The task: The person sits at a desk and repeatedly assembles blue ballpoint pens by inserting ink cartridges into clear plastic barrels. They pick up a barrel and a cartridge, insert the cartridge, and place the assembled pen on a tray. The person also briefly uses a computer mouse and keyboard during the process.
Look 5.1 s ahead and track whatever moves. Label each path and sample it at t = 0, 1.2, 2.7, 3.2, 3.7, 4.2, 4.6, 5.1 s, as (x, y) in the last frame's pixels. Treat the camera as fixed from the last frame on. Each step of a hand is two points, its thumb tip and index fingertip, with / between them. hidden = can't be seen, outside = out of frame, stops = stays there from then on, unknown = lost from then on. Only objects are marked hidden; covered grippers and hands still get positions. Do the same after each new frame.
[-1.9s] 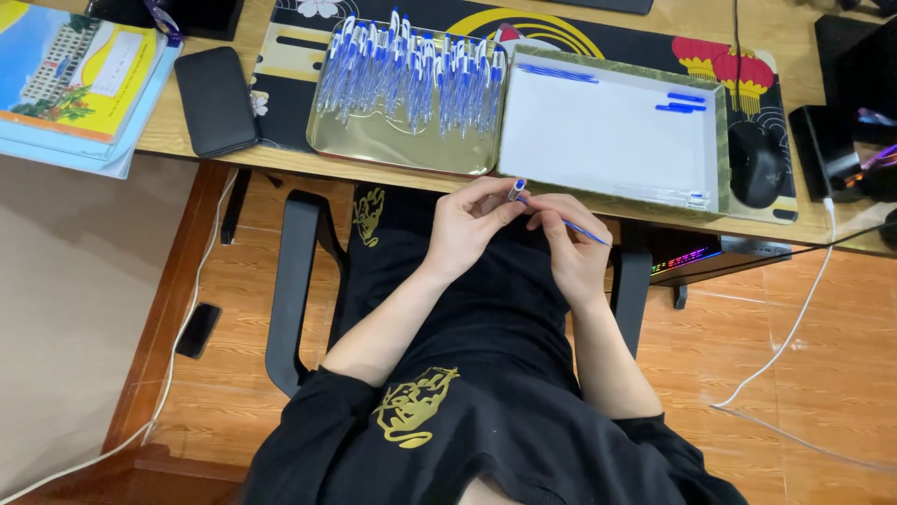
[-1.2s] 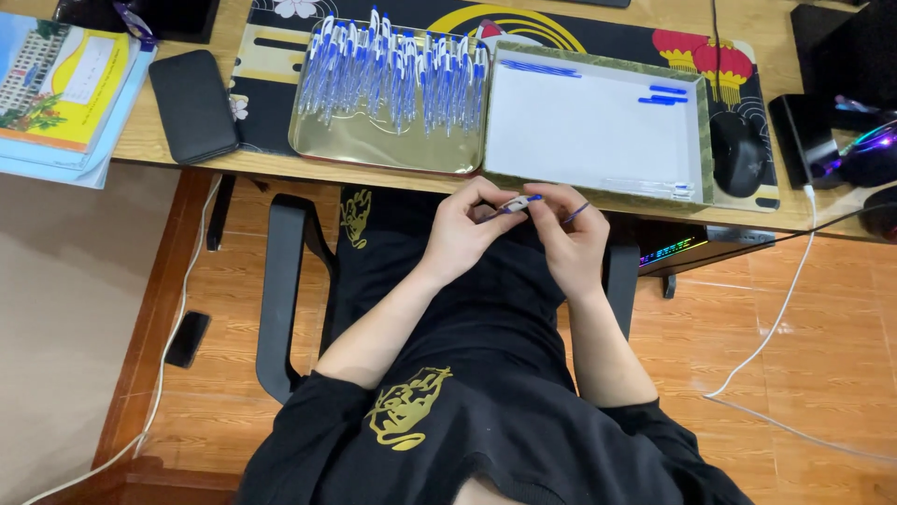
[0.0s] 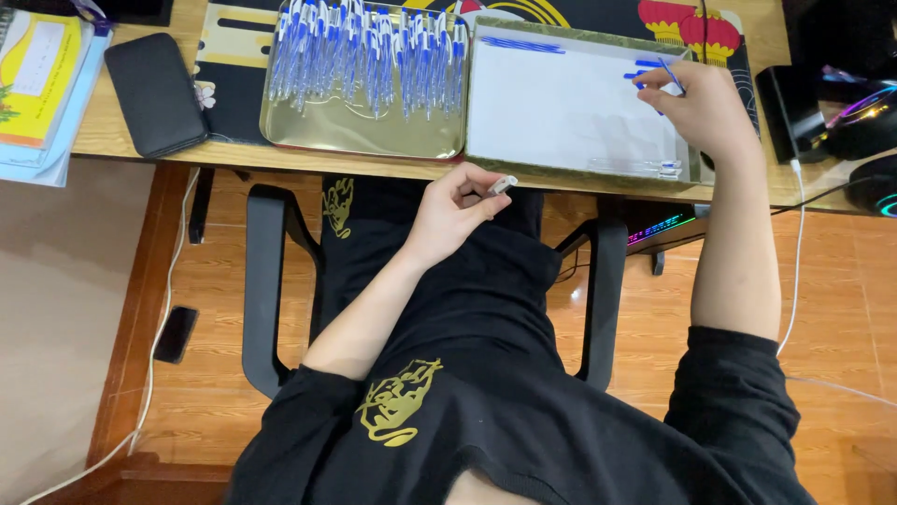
blue ink cartridge: (674, 77) (679, 76) (662, 65) (620, 59) (624, 65) (544, 185) (521, 213) hidden
blue pen plunger: (646, 86) (649, 86) (640, 76) (629, 68) (641, 73) (655, 79) stops
left hand: (506, 200)/(502, 186) (510, 207)/(508, 190) (514, 208)/(510, 192) (508, 209)/(506, 192) (504, 200)/(510, 179) (494, 191)/(501, 176) (487, 185)/(487, 166) unknown
right hand: (644, 92)/(641, 92) (649, 93)/(642, 90) (650, 81)/(645, 77) (632, 69)/(630, 66) (614, 69)/(609, 65) (499, 180)/(491, 176) (479, 206)/(481, 183) (500, 187)/(501, 184)

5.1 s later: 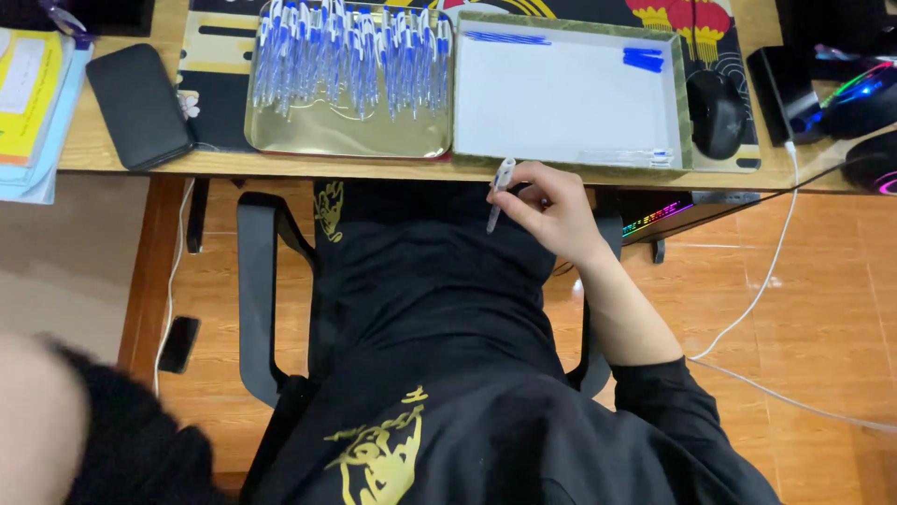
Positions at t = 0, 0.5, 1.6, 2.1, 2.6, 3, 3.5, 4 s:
blue ink cartridge: hidden hidden hidden hidden hidden (560, 223) (581, 174) (811, 40)
clear pen barrel with white clip: (499, 194) (502, 192) (502, 193) (512, 199) (512, 252) (527, 253) (537, 153) (745, 14)
right hand: (494, 188)/(494, 185) (492, 192)/(495, 182) (501, 191)/(500, 182) (509, 191)/(504, 181) (505, 243)/(499, 235) (519, 224)/(498, 230) (529, 173)/(524, 164) (712, 37)/(723, 30)

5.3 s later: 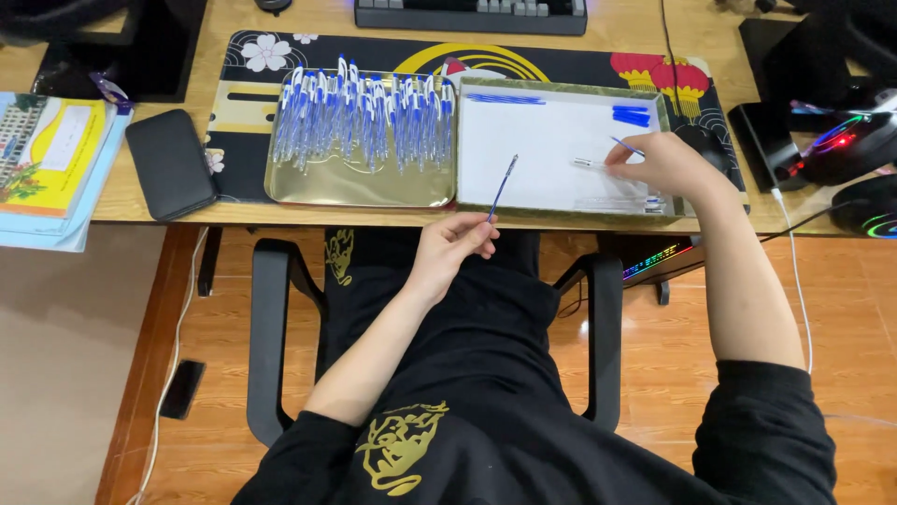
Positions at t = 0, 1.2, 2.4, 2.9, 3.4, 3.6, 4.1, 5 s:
blue ink cartridge: (628, 147) (582, 156) (507, 109) (531, 105) (557, 102) (602, 109) (559, 150) hidden
clear pen barrel with white clip: (605, 167) hidden (611, 194) stops
blue ink cartridge: (502, 189) (510, 196) (489, 104) (483, 100) (506, 101) stops
left hand: (488, 226)/(493, 217) (491, 230)/(497, 223) (437, 196)/(442, 178) (409, 188)/(413, 169) (389, 177)/(393, 157) (382, 161)/(385, 149) (489, 176)/(494, 149) (355, 151)/(337, 167)
right hand: (612, 175)/(609, 167) (529, 152)/(525, 154) (507, 113)/(503, 112) (508, 101)/(510, 97) (557, 114)/(552, 110) (592, 114)/(587, 111) (570, 159)/(550, 150) (677, 147)/(703, 119)

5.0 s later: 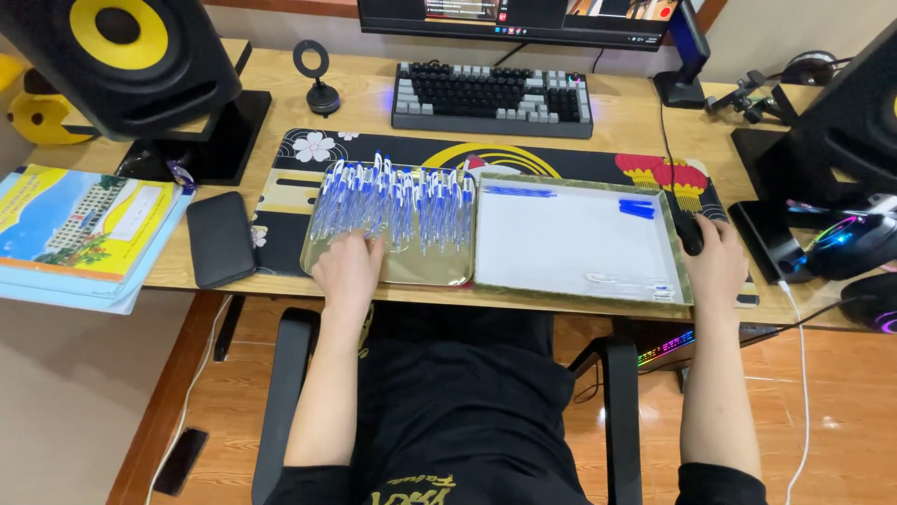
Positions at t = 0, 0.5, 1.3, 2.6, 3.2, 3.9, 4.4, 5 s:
blue ink cartridge: hidden hidden (360, 240) (401, 265) (413, 263) (416, 262) (421, 263) (428, 254)
black computer mouse: (694, 234) (696, 236) (693, 225) (712, 255) stops
left hand: (382, 235)/(364, 247) (378, 237)/(358, 239) (369, 238)/(356, 244) (409, 262)/(406, 255) (417, 266)/(417, 262) (419, 266)/(419, 258) (418, 270)/(428, 257) (420, 265)/(425, 252)
right hand: (679, 240)/(700, 216) (685, 239)/(706, 221) (681, 226)/(697, 209) (704, 252)/(720, 241) (701, 252)/(719, 240) (695, 249)/(712, 236) (701, 252)/(718, 241) (699, 252)/(719, 239)

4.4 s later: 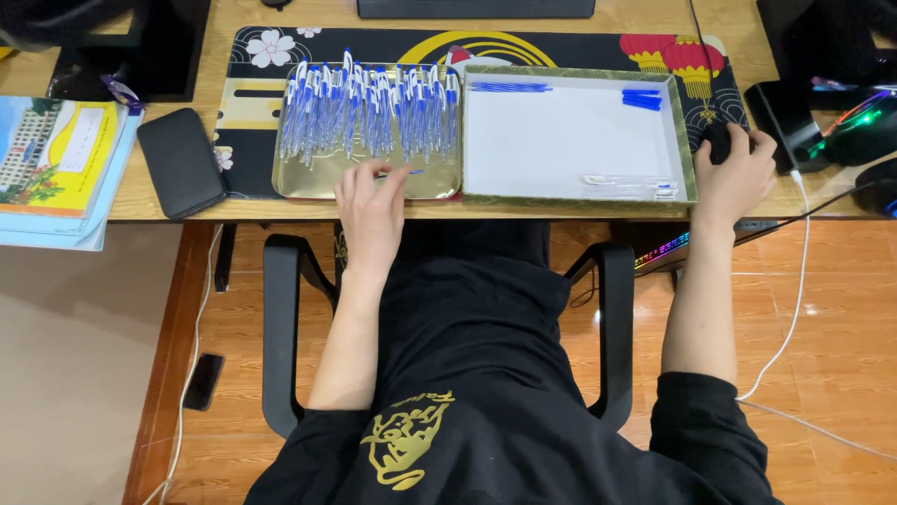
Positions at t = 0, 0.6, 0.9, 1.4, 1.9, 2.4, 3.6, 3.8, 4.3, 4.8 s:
blue ink cartridge: (401, 173) (407, 162) (417, 154) (438, 138) (550, 141) (574, 147) (600, 163) (608, 180) (618, 248) (596, 200)
clear pen barrel with white clip: hidden hidden hidden hidden hidden (378, 102) (478, 159) (505, 168) (512, 182) (511, 181)
blue pen plunger: hidden hidden hidden hidden hidden hidden (471, 111) (467, 127) (464, 160) (475, 163)
black computer mouse: (719, 143) (720, 142) (718, 162) stops
left hand: (399, 182)/(408, 166) (399, 175)/(403, 159) (373, 151)/(374, 133) (445, 142)/(440, 138) (437, 141)/(425, 112) (395, 112)/(387, 113) (485, 154)/(484, 125) (500, 157)/(498, 141) (514, 191)/(500, 167) (516, 190)/(494, 160)
right hand: (711, 143)/(731, 128) (709, 142)/(733, 125) (741, 113)/(777, 102) (598, 131)/(586, 122) (542, 160)/(534, 136) (565, 157)/(558, 152) (575, 159)/(576, 155) (586, 173)/(596, 167) (559, 204)/(570, 214) (540, 181)/(553, 187)

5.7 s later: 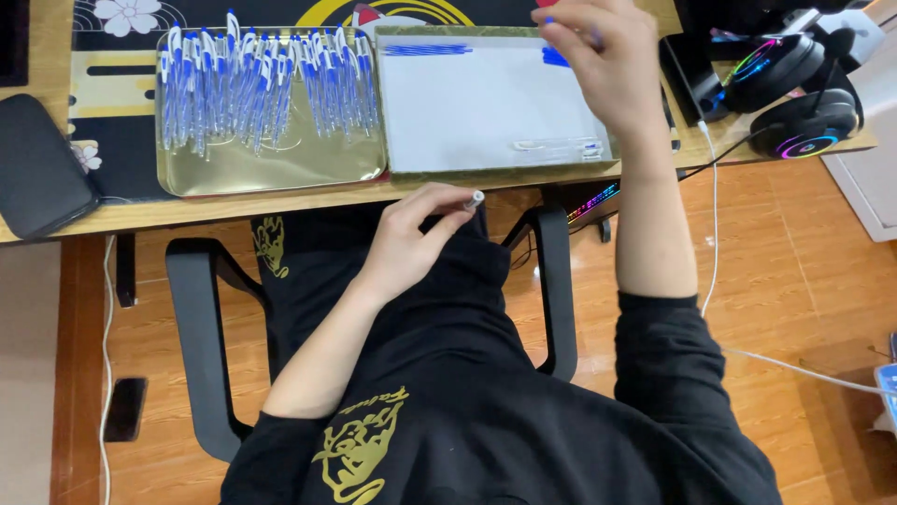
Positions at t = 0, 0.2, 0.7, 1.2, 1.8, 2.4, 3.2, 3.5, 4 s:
blue ink cartridge: (594, 35) (554, 49) (568, 51) (516, 206) (550, 140) (573, 93) (522, 100) (422, 136) (429, 122)
clear pen barrel with white clip: (474, 201) (470, 199) (462, 198) (432, 214) (436, 137) (561, 137) stops
blue pen plunger: (548, 20) (555, 55) (558, 59) stops
blue ink cartridge: hidden hidden hidden (438, 217) (433, 159) (413, 153) (414, 149) (324, 123) (329, 133)
left hand: (470, 214)/(477, 197) (468, 213)/(474, 196) (462, 211)/(468, 182) (385, 189)/(390, 176) (415, 191)/(427, 185) (398, 185)/(407, 178) (388, 184)/(397, 174) (316, 163)/(323, 154) (330, 164)/(332, 154)
right hand: (548, 33)/(541, 29) (548, 59)/(559, 57) (566, 59)/(574, 56) (458, 202)/(441, 185) (429, 154)/(432, 148) (559, 121)/(569, 116) (451, 115)/(449, 115) (416, 161)/(409, 146) (403, 140)/(395, 136)

